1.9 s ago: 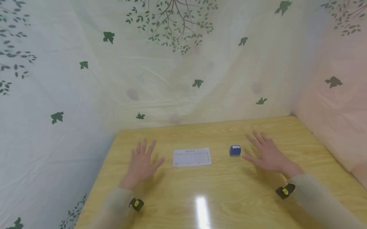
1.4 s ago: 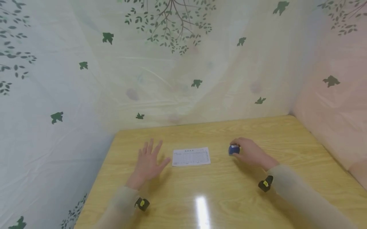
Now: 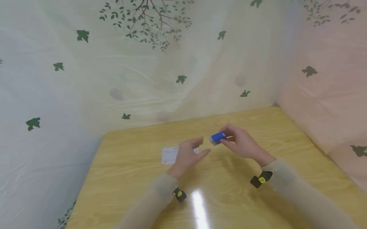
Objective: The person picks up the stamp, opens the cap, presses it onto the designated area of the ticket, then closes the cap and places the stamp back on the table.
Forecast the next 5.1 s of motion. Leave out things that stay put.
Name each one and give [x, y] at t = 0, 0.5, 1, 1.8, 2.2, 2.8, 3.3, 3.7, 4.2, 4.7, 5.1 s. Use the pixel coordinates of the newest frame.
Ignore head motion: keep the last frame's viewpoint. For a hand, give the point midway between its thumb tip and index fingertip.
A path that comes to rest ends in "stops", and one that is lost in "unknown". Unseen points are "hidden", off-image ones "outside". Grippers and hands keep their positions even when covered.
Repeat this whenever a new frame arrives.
blue stamp: [218, 138] [218, 142] [218, 142] [226, 135] [227, 136] [230, 136] [234, 138] [235, 138] [225, 138] [215, 138] [210, 137]
gray stamp cap: [211, 141] [211, 144] [210, 145] [205, 154] [211, 154] stops
left hand: [207, 144] [216, 144] [217, 146] [208, 155] [214, 154] [216, 157] [217, 158] [213, 151] [184, 143] [175, 150] [174, 153]
right hand: [220, 138] [220, 142] [220, 143] [228, 136] [230, 136] [232, 136] [236, 138] [237, 138] [226, 138] [218, 139] [213, 137]

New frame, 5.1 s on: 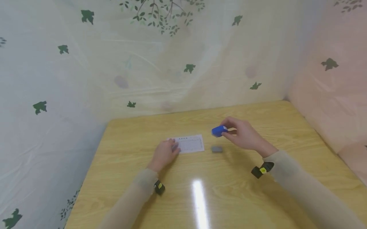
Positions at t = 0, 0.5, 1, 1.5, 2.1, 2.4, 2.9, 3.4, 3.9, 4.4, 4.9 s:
blue stamp: [219, 131] [214, 132] [201, 138] [198, 144] [198, 146] [197, 146] [197, 147] [198, 147] [199, 143] [203, 134] [228, 131]
right hand: [222, 131] [215, 132] [201, 138] [198, 143] [197, 147] [197, 147] [197, 147] [197, 147] [198, 144] [204, 134] [229, 129]

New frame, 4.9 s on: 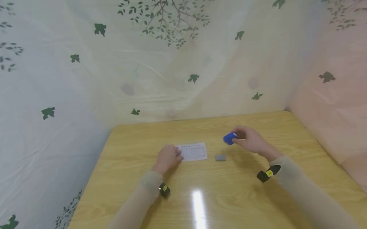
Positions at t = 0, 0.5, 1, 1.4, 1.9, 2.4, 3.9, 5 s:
blue stamp: [231, 139] [246, 138] [244, 136] [244, 135] [247, 137] [244, 138] [238, 138] [237, 142]
gray stamp cap: [220, 158] [220, 158] [220, 158] [220, 158] [221, 156] [237, 148] [221, 138] [229, 143]
left hand: [183, 155] [184, 157] [199, 144] [223, 158] [224, 156] [226, 147] [223, 136] [232, 143]
right hand: [231, 137] [247, 136] [245, 134] [245, 134] [248, 136] [245, 136] [240, 137] [237, 142]

